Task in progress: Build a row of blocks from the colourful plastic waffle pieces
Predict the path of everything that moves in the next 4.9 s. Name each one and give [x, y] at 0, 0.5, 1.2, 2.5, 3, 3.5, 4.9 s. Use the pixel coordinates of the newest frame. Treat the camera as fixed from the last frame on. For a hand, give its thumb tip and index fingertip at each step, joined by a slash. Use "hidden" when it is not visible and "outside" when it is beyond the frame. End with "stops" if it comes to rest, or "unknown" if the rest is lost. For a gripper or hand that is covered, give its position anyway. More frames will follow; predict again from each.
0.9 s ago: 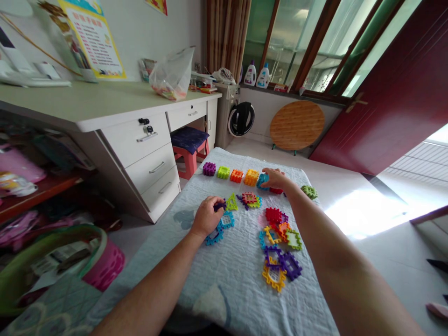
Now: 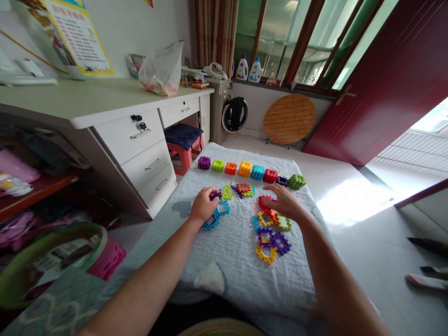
blue square waffle frame: [222, 207] [222, 207] [222, 207] [222, 207] [236, 209] [236, 209] [234, 214]
blue square waffle frame: [211, 221] [211, 221] [211, 221] [232, 217] [235, 212] [235, 213] [242, 216]
right hand: [266, 200]/[262, 190] [264, 208]/[264, 205] [257, 208]/[254, 203] [235, 224]/[230, 224] [245, 215]/[236, 205] [243, 217]/[241, 211] [243, 222]/[236, 209]

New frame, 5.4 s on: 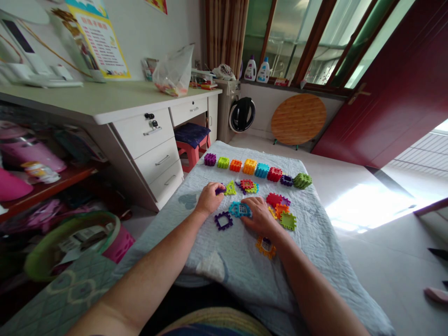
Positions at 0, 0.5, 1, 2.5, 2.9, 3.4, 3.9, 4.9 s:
blue square waffle frame: [237, 208] [236, 208] [236, 209] [243, 204] [251, 194] [263, 181] [267, 162] [264, 165]
blue square waffle frame: [244, 210] [238, 208] [237, 209] [243, 204] [251, 194] [263, 181] [267, 162] [264, 164]
right hand: [243, 217]/[240, 204] [232, 213]/[237, 202] [232, 215]/[236, 203] [240, 211]/[239, 196] [253, 199]/[248, 192] [260, 186]/[260, 176] [265, 168]/[266, 159] [263, 169]/[263, 159]

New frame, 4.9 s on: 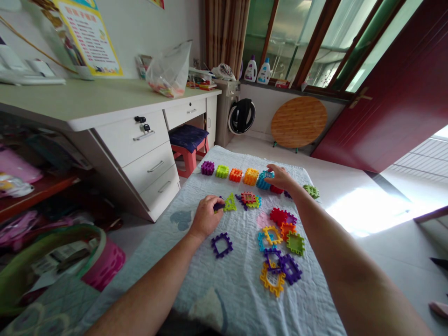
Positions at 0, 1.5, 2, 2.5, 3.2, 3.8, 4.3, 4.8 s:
solid purple waffle piece: [219, 205] [226, 208] [227, 207] [231, 213] stops
solid red waffle piece: [278, 216] [278, 216] [278, 216] [274, 221] [265, 235] stops
magenta waffle piece: [290, 219] hidden hidden hidden hidden [280, 224] hidden hidden
left hand: [219, 210]/[224, 204] [219, 213]/[224, 207] [221, 214]/[225, 210] [224, 214]/[226, 211] [224, 217]/[226, 213] stops
right hand: [266, 179]/[265, 168] [290, 225]/[284, 217] [295, 225]/[289, 212] [286, 226]/[281, 215] [273, 232]/[263, 228] [286, 224]/[279, 220] [288, 227]/[283, 216] [291, 228]/[285, 221]

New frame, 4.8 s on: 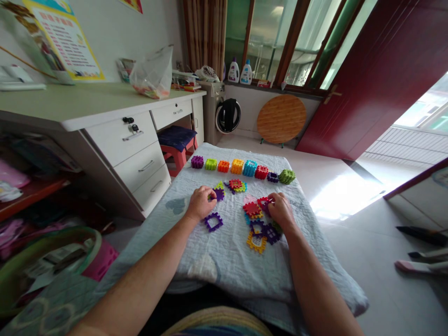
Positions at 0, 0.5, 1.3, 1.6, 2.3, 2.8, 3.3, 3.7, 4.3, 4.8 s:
red square waffle frame: [265, 202] [264, 202] [263, 202] [263, 201] [262, 205] [262, 200] [261, 205] [261, 204] [251, 205] [250, 207]
right hand: [272, 204]/[267, 199] [272, 202]/[268, 204] [263, 202]/[263, 200] [262, 201]/[263, 199] [267, 203]/[264, 199] [267, 197]/[264, 195] [260, 208]/[258, 206] [263, 210]/[257, 197] [251, 214]/[245, 201] [250, 214]/[244, 201]

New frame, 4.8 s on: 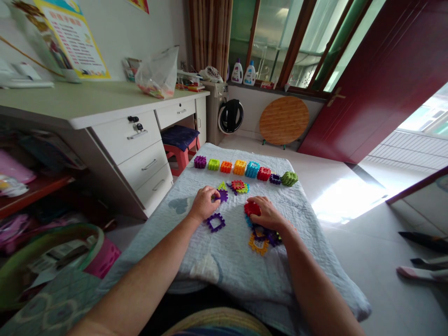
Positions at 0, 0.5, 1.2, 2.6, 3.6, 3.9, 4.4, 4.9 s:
solid red waffle piece: [252, 209] [256, 204] [266, 169] [265, 170] hidden hidden hidden hidden
red square waffle frame: [253, 208] [256, 203] [266, 168] [265, 169] hidden hidden hidden hidden
red square waffle frame: [238, 185] [238, 185] [238, 185] [254, 194] [270, 167] [267, 168] stops
right hand: [252, 216]/[246, 203] [256, 211]/[249, 196] [267, 173]/[264, 163] [253, 199]/[252, 185] [271, 171]/[269, 162] [268, 172]/[266, 163] [273, 186]/[272, 176] [274, 217]/[277, 214]

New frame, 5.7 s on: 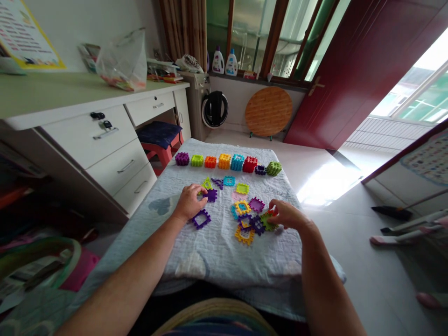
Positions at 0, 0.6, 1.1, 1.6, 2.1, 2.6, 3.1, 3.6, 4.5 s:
orange waffle piece: [274, 214] [245, 194] [243, 188] [239, 196] [239, 193] [232, 179] [210, 159] stops
olive green waffle piece: [269, 221] [242, 198] stops
yellow square waffle frame: [242, 207] [232, 193] stops
blue square waffle frame: [236, 211] [229, 197] [225, 196] stops
left hand: [206, 198]/[207, 195] [205, 198]/[207, 196] [205, 198]/[206, 195] [205, 198]/[206, 194] [203, 195]/[204, 192] [194, 191]/[201, 186] [194, 191]/[200, 187] [195, 190]/[202, 187] [208, 199]/[206, 187]
right hand: [271, 221]/[269, 212] [242, 197]/[242, 192] [245, 193]/[247, 189] [237, 202]/[237, 198] [237, 198]/[238, 189] [232, 186]/[229, 174] [211, 163]/[210, 157] [210, 161]/[209, 156] [244, 191]/[242, 187]

